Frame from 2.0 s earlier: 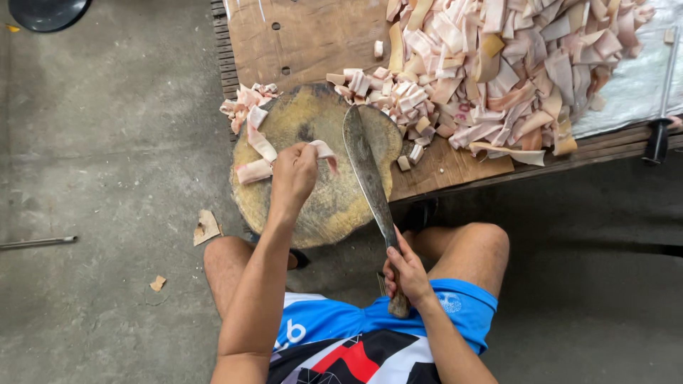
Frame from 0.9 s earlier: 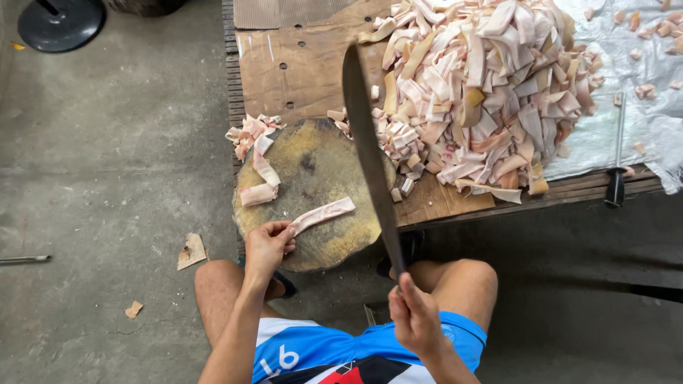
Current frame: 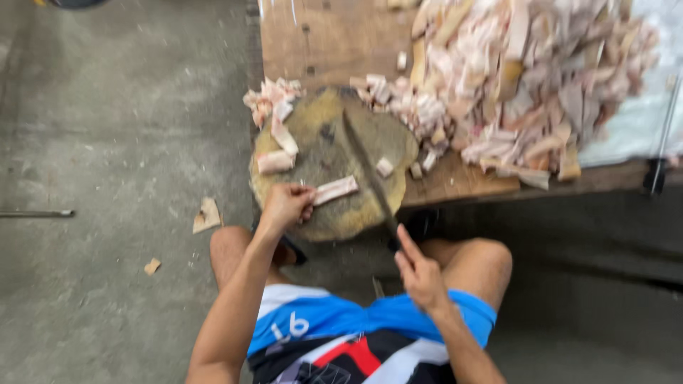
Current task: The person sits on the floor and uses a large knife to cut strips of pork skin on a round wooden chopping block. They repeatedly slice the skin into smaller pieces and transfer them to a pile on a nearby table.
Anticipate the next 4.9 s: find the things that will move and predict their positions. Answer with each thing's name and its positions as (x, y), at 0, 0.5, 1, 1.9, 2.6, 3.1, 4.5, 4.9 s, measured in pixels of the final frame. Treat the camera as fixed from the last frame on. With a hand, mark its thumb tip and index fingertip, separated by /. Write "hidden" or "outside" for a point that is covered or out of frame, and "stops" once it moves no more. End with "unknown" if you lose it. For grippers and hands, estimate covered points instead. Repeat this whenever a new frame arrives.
large machete knife: (372, 181) (354, 192) (353, 184) (346, 164) (466, 154) (388, 188) (359, 180) (382, 153)
flat pork skin strip: (333, 191) (339, 195) (339, 194) (329, 213) hidden hidden hidden hidden
long twisted pork skin strip: (282, 130) (282, 130) (282, 130) (282, 130) (282, 130) (294, 113) (338, 186) (338, 185)
left hand: (312, 200)/(315, 202) (319, 198)/(321, 199) (322, 198)/(323, 198) (317, 223)/(316, 211) (406, 151)/(400, 128) (289, 126)/(283, 118) (306, 209)/(302, 200) (306, 205)/(301, 204)
right hand: (399, 257)/(403, 228) (379, 266)/(378, 237) (378, 276)/(383, 247) (369, 289)/(380, 262) (440, 272)/(461, 243) (395, 265)/(403, 236) (380, 259)/(381, 228) (394, 268)/(410, 246)

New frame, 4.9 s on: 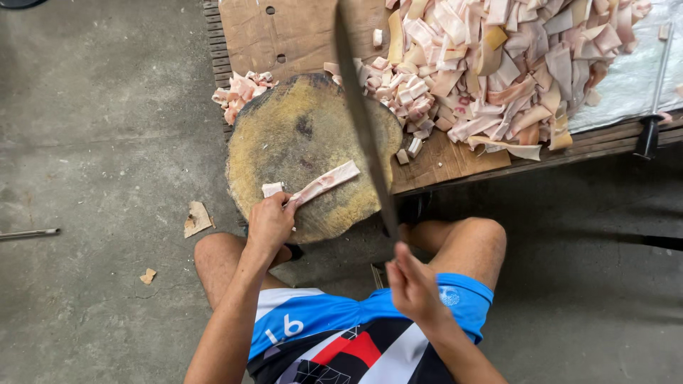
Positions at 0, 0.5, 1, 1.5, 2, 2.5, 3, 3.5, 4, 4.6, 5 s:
large machete knife: (369, 144) (371, 139) (362, 164) (336, 186) (335, 156) (376, 169) (344, 186) (359, 183) (352, 163) (331, 187) (375, 148)
long twisted pork skin strip: (324, 182) (320, 190) (315, 191) (315, 191) (314, 191) (324, 189) hidden hidden hidden hidden hidden
pale pink pork skin strip: (272, 190) (272, 190) (272, 190) (272, 190) (272, 190) (272, 190) (307, 205) (342, 207) (320, 205) (315, 212) (311, 207)
left hand: (296, 201)/(291, 200) (301, 206)/(296, 207) (299, 199)/(297, 198) (306, 201)/(299, 203) (310, 198)/(302, 204) (327, 195)/(327, 167) (291, 193)/(285, 189) (302, 187)/(302, 188) (285, 208)/(285, 207) stops
right hand: (389, 263)/(404, 241) (402, 276)/(414, 244) (391, 256)/(392, 223) (371, 265)/(369, 234) (380, 281)/(388, 260) (396, 258)/(401, 228) (382, 266)/(381, 237) (388, 252)/(390, 222) (387, 261)/(390, 233) (364, 257)/(360, 228) (392, 275)/(410, 259)

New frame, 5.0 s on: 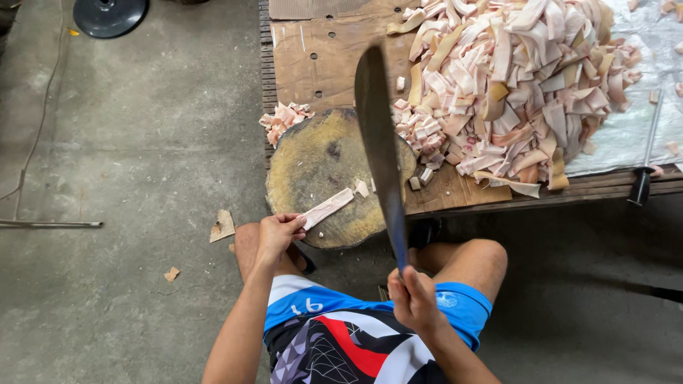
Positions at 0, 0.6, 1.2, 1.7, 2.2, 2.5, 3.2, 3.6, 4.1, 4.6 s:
large machete knife: (385, 165) (354, 162) (348, 171) (332, 195) (315, 207) (342, 196) (437, 184) (453, 194) (448, 184) (385, 200)
pale pink pork skin strip: (327, 208) (326, 211) (321, 215) (318, 216) (321, 214) (311, 215) (328, 217) hidden hidden hidden
left hand: (303, 217)/(303, 217) (306, 218)/(307, 218) (307, 218)/(308, 218) (308, 216)/(309, 217) (307, 213)/(308, 215) (301, 213)/(305, 212) (328, 222)/(320, 200) (403, 185)/(388, 165) (381, 92)/(382, 88) (319, 238)/(326, 230)
right hand: (392, 281)/(409, 264) (388, 284)/(397, 256) (382, 271)/(384, 241) (365, 267)/(364, 239) (348, 276)/(343, 250) (365, 273)/(368, 244) (430, 265)/(447, 239) (439, 270)/(458, 244) (433, 258)/(450, 236) (394, 275)/(405, 244)

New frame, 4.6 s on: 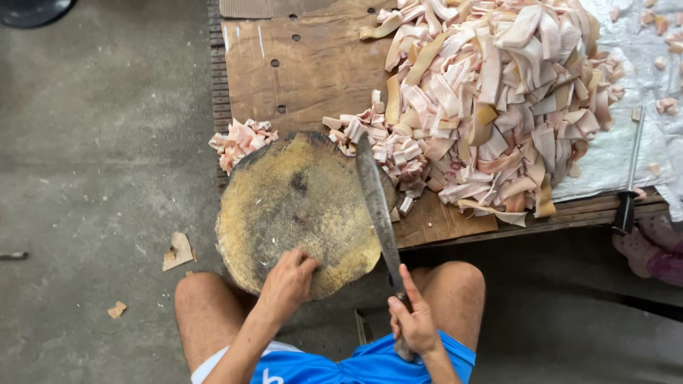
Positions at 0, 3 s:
large machete knife: (380, 219) (298, 307)
left hand: (310, 272)/(317, 261) (369, 115)/(368, 100)
right hand: (392, 303)/(403, 268) (357, 346)/(340, 321)

